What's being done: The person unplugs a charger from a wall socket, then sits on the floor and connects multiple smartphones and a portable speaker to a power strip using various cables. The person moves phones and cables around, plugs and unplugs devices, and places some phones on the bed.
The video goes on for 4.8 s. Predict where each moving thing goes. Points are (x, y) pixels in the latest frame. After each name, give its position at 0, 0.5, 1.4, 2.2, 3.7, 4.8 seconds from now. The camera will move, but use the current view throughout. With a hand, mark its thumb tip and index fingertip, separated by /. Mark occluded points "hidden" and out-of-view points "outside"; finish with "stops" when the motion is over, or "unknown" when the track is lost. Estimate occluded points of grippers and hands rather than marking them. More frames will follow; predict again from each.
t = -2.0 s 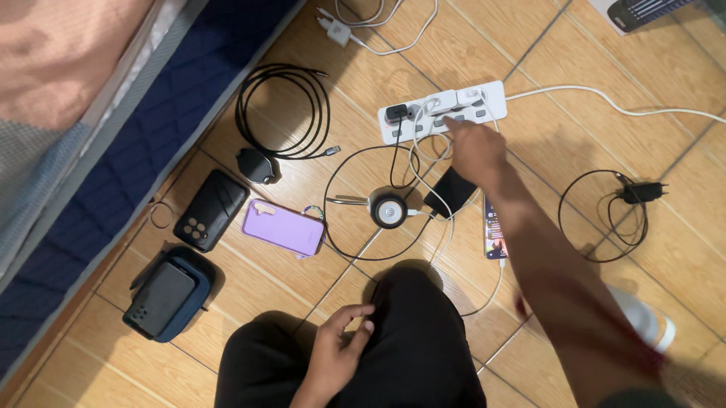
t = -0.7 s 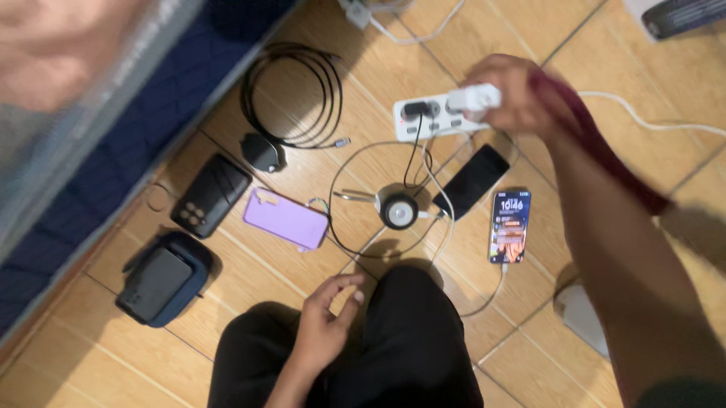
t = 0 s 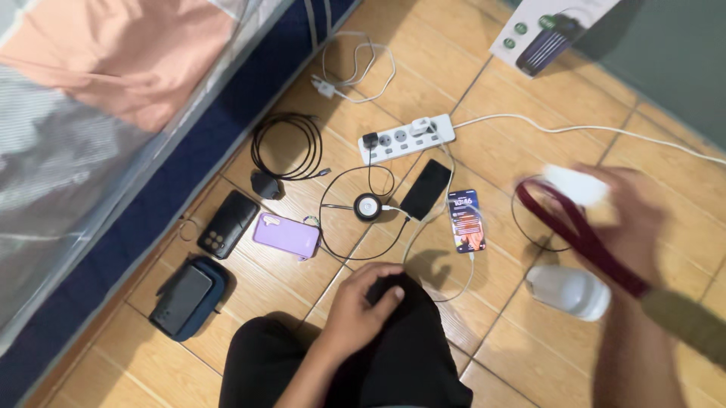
white charger with white cable: (574, 185) (421, 193) (400, 264) (390, 387) outside outside
silver-edged smartphone with dark blue and orange wallpaper: (466, 221) (466, 221) (473, 214) (552, 272) (334, 366) outside
left hand: (397, 295)/(396, 274) (380, 270)/(377, 260) (404, 273)/(406, 273) (385, 399)/(371, 365) outside outside/(175, 405)
right hand: (555, 203)/(584, 178) (424, 198)/(419, 179) (464, 221)/(494, 201) (518, 312)/(548, 282) (479, 374)/(307, 333) outside

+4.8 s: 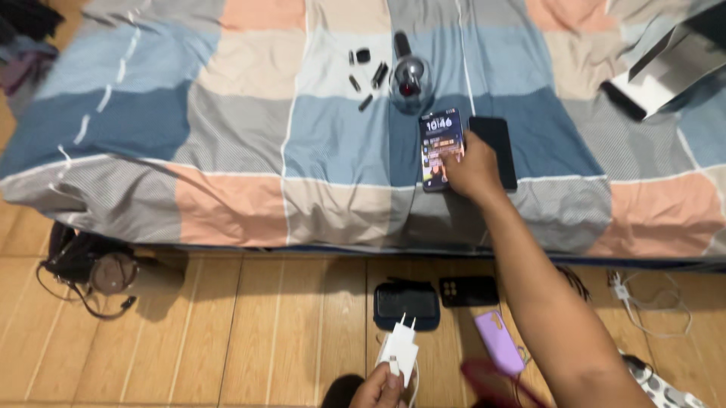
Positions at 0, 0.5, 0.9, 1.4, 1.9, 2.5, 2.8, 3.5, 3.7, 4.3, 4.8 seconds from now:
white charger with white cable: (398, 352) (420, 358) (441, 335) (286, 320) (386, 335) (462, 354) (450, 350) (440, 364) (448, 365) stops
black phone case: (468, 291) (468, 291) (468, 291) (468, 291) (468, 291) (468, 291) (468, 291) (468, 291) (468, 291) (455, 295) (467, 395)
left hand: (393, 374)/(408, 373) (416, 379)/(440, 383) (426, 366)/(460, 349) (255, 345)/(285, 343) (381, 359)/(359, 321) (464, 369)/(454, 346) (445, 371)/(421, 329) (423, 365)/(407, 343) (420, 367)/(407, 348) (415, 370)/(406, 353) (440, 365)/(447, 357)
right hand: (444, 157)/(454, 142) (480, 188)/(492, 167) outside/(443, 401) outside outside (476, 351)/(461, 349) (460, 352)/(448, 349) (437, 364)/(451, 353) (456, 367)/(464, 341) (474, 310)/(464, 274) outside/(489, 343)

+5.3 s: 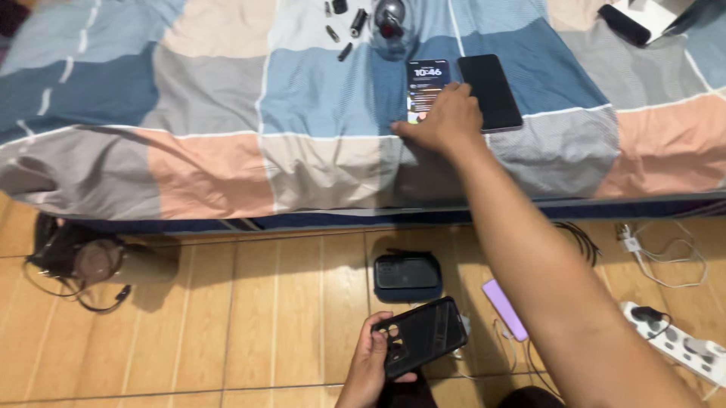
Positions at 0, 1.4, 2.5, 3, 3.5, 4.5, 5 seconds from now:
silver-edged smartphone with dark blue and orange wallpaper: (427, 93) outside outside outside outside (436, 82) (423, 102)
black phone case: (420, 337) outside outside outside outside (435, 83) (423, 102)
smartphone with black screen and pale edge: (490, 92) (490, 92) (490, 92) (490, 92) (490, 92) (490, 68) (539, 184)
left hand: (377, 327)/(389, 313) outside outside outside outside/(463, 396) (422, 80)/(409, 83) (446, 241)/(447, 235)
right hand: (395, 126)/(453, 89) outside outside outside outside (467, 112)/(521, 67) (512, 221)/(575, 177)

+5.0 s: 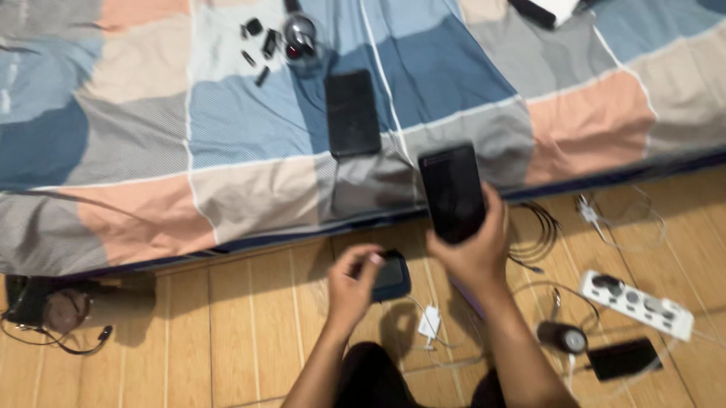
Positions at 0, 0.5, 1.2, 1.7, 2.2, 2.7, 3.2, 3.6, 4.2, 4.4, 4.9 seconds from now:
purple phone case with beaded charm: (466, 297) (466, 297) (458, 310) outside outside outside outside outside (448, 365) (444, 340) (411, 118)
smartphone with black screen and pale edge: (453, 193) (528, 331) (522, 356) outside outside outside outside outside (449, 366) (446, 341) (413, 116)
left hand: (377, 257)/(380, 249) (448, 292)/(443, 268) (438, 297)/(442, 279) (444, 389)/(469, 390) outside outside outside outside/(423, 397) (412, 338)/(419, 294) (382, 299)/(417, 264) (394, 81)/(384, 66)
right hand: (433, 231)/(483, 183) (509, 364)/(554, 324) (521, 403)/(535, 337) outside outside outside outside outside (487, 393)/(496, 388) (474, 369)/(488, 362) (423, 207)/(422, 196)

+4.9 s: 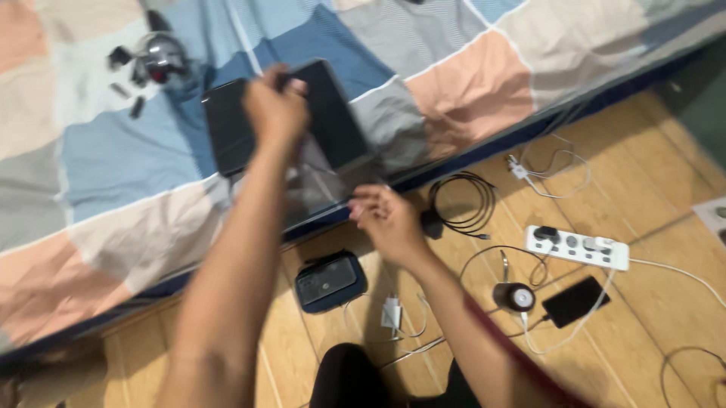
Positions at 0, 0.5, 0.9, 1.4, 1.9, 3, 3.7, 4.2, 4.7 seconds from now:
purple phone case with beaded charm: (329, 118) (287, 117) (287, 117) (287, 117) hidden hidden hidden hidden hidden
smartphone with black screen and pale edge: (329, 116) (287, 110) (287, 110) hidden hidden hidden hidden hidden hidden
left hand: (298, 82)/(284, 68) (370, 175)/(370, 172) (529, 338)/(536, 320) (509, 336)/(507, 321) (460, 266)/(453, 268) (570, 343)/(561, 338) (570, 322)/(564, 313) (462, 276)/(458, 276) (461, 325)/(446, 292)
right hand: (358, 211)/(356, 199) (533, 308)/(534, 305) (567, 304)/(577, 290) (526, 278)/(529, 256) (545, 366)/(544, 353) (588, 349)/(614, 341) (578, 347)/(603, 343) (587, 334)/(608, 329) (544, 267)/(537, 250)

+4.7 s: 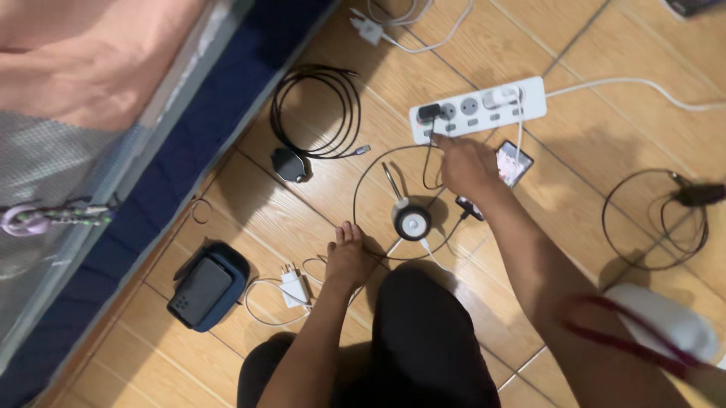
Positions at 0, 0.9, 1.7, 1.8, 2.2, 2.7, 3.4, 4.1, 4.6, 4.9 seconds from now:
black smartphone with light photo wallpaper: (501, 175) (501, 175) (501, 175) (501, 175) (501, 175) (501, 175) (501, 175) (540, 212) (708, 283) outside
black charger with thin black cable: (428, 113) (438, 113) (437, 106) (389, 113) (315, 298) (519, 319) (513, 291) (513, 291) (513, 291) hidden
left hand: (379, 259)/(353, 225) (376, 251)/(360, 225) (354, 185)/(343, 180) (355, 172)/(327, 146) (292, 322)/(286, 296) (459, 378)/(453, 326) (486, 271)/(459, 232) (502, 245)/(496, 246) (537, 308)/(526, 279) outside
right hand: (447, 157)/(434, 135) (437, 123)/(439, 112) (421, 124)/(431, 96) (376, 131)/(383, 99) (307, 311)/(297, 291) (514, 336)/(513, 321) (525, 208)/(542, 190) (561, 210)/(557, 194) (703, 288)/(714, 265) outside/(519, 383)

